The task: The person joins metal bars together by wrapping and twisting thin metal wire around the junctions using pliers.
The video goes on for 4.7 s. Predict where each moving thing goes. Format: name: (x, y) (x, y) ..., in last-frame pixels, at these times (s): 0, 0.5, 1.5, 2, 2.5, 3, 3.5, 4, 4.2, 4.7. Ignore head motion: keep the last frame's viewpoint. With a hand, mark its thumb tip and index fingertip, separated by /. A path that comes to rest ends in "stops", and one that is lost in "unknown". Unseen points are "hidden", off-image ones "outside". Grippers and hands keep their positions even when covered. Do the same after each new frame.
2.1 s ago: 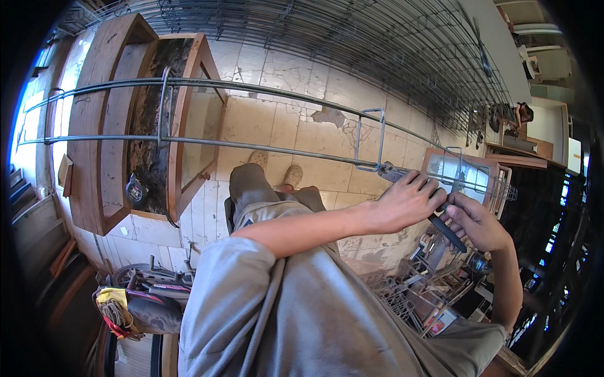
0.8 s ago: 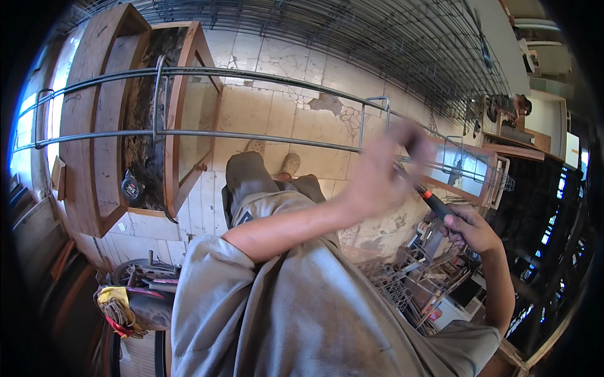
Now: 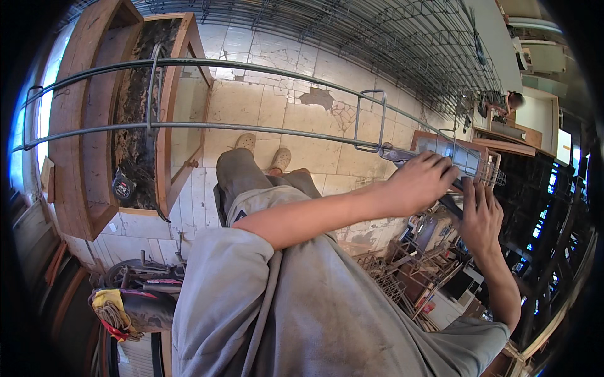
pliers with black and orange handles: (427, 177) (425, 181) (422, 186) (402, 202) (322, 220) (287, 234) (293, 218) (272, 217) (298, 230) (389, 245)
thin metal tie wire: hidden hidden hidden hidden hidden hidden (284, 155) (273, 155) (267, 176) (366, 200)
left hand: (433, 196)/(451, 172) (433, 192)/(447, 177) (428, 200)/(441, 187) (401, 219)/(410, 212) (342, 251)/(356, 231) (260, 210)/(259, 196) (281, 153)/(285, 149) (275, 157)/(272, 155) (271, 179)/(266, 178) (369, 202)/(366, 202)
right hand: (459, 197)/(465, 181) (455, 219)/(469, 188) (441, 215)/(445, 206) (409, 246)/(425, 212) (313, 235)/(312, 234) (278, 237)/(276, 235) (286, 226)/(291, 221) (272, 226)/(271, 221) (296, 239)/(295, 232) (384, 248)/(377, 244)

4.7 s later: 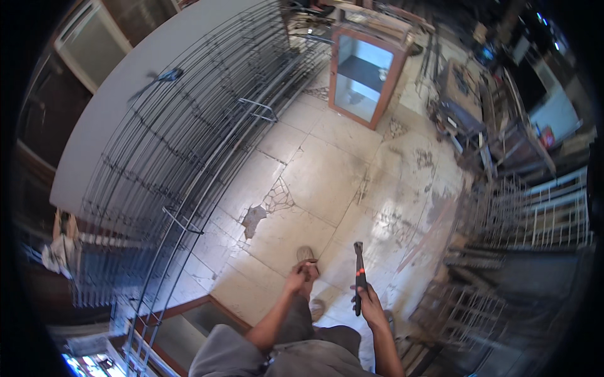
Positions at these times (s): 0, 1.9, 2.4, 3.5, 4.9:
pliers with black and orange handles: (361, 275) (294, 85) stops
left hand: (308, 265)/(313, 263) (274, 117)/(285, 126) (272, 117)/(252, 122) (269, 130)/(255, 132) (284, 116)/(279, 131)
right hand: (359, 287)/(353, 288) (291, 96)/(288, 93) (303, 53)/(299, 62) (290, 86)/(285, 92) (310, 77)/(308, 82)

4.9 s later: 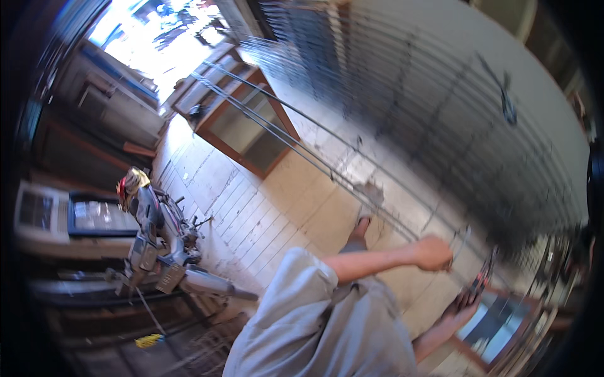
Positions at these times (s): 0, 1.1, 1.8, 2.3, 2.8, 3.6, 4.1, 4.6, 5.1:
thin metal tie wire: hidden hidden (420, 274) (434, 260) (436, 263) (437, 264) (444, 266) (449, 263) (453, 264)
left hand: (447, 272)/(436, 263) (447, 271)/(437, 261) (440, 265)/(441, 242) (441, 264)/(438, 245) (440, 264)/(435, 255) (442, 263)/(439, 253) (444, 264)/(443, 256) (444, 269)/(449, 255) (451, 269)/(451, 259)
right hand: (485, 294)/(480, 292) (452, 314)/(450, 308) (421, 277)/(417, 275) (427, 265)/(423, 267) (433, 263)/(427, 266) (434, 269)/(431, 268) (439, 277)/(441, 277) (455, 266)/(466, 256) (464, 260)/(470, 250)

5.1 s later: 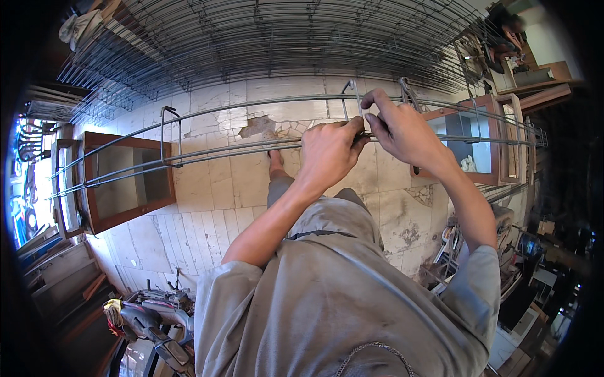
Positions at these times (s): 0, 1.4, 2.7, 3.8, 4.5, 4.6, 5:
thin metal tie wire: (364, 134) (356, 139) (349, 140) (357, 141) (361, 130) (360, 135) (355, 135)
left hand: (366, 140)/(358, 131) (357, 139)/(348, 138) (347, 137)/(345, 133) (349, 149)/(352, 138) (360, 138)/(355, 134) (359, 139)/(354, 134) (354, 137)/(349, 133)
right hand: (372, 121)/(370, 107) (365, 157)/(368, 140) (353, 147)/(348, 142) (376, 158)/(372, 144) (367, 123)/(371, 110) (381, 125)/(382, 108) (359, 140)/(362, 133)

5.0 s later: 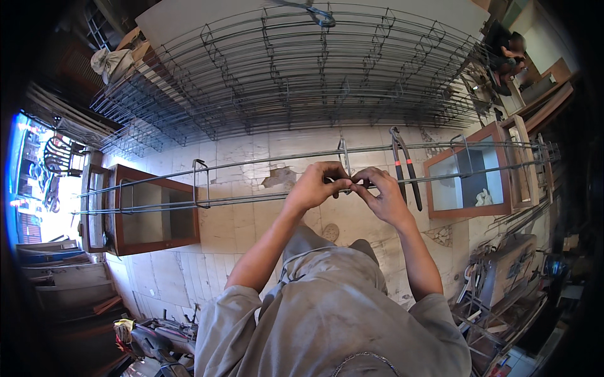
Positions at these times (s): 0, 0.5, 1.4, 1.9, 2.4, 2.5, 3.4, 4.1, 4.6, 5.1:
pliers with black and orange handles: (405, 167) (405, 167) (405, 167) (405, 167) (405, 167) (405, 167) (405, 167) (415, 185) (427, 230) (401, 191)
thin metal tie wire: (351, 184) (354, 184) (352, 183) (357, 177) (349, 190) (349, 191) (360, 195) (361, 190) (364, 191) (367, 193)
left hand: (350, 185)/(347, 182) (353, 180)/(350, 177) (356, 169)/(352, 165) (355, 171)/(367, 169) (341, 200)/(337, 191) (343, 200)/(336, 194) (345, 218)/(344, 194) (358, 198)/(352, 189) (361, 201)/(354, 191) (365, 204)/(356, 193)
right hand: (354, 188)/(357, 181) (358, 186)/(361, 180) (360, 195)/(360, 186) (359, 199)/(354, 192) (369, 195)/(362, 185) (371, 195)/(364, 185) (372, 194)/(375, 209) (408, 211)/(414, 209) (444, 275)/(451, 261) (438, 220)/(446, 218)

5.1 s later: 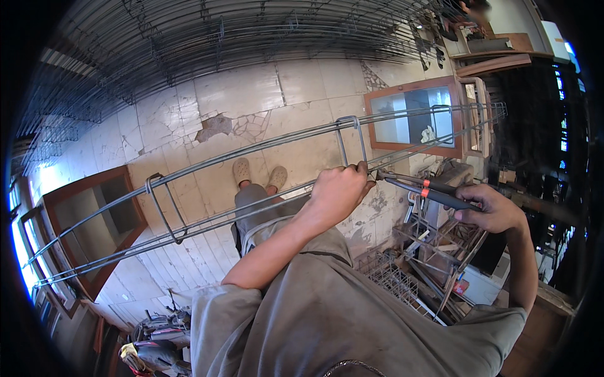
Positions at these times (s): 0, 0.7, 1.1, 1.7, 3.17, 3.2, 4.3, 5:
pliers with black and orange handles: (427, 189) (419, 184) (420, 184) (421, 185) (418, 179) (418, 179) (414, 187) (412, 197)
left hand: (373, 187)/(357, 172) (370, 183)/(354, 173) (370, 186)/(356, 170) (371, 187)/(358, 166) (366, 183)/(354, 175) (367, 182)/(354, 175) (417, 204)/(429, 180) (412, 205)/(431, 189)
right hand: (458, 219)/(459, 212) (450, 209)/(454, 202) (453, 212)/(455, 199) (456, 215)/(456, 199) (444, 195)/(441, 177) (444, 194)/(440, 176) (445, 201)/(443, 195) (438, 212)/(436, 227)

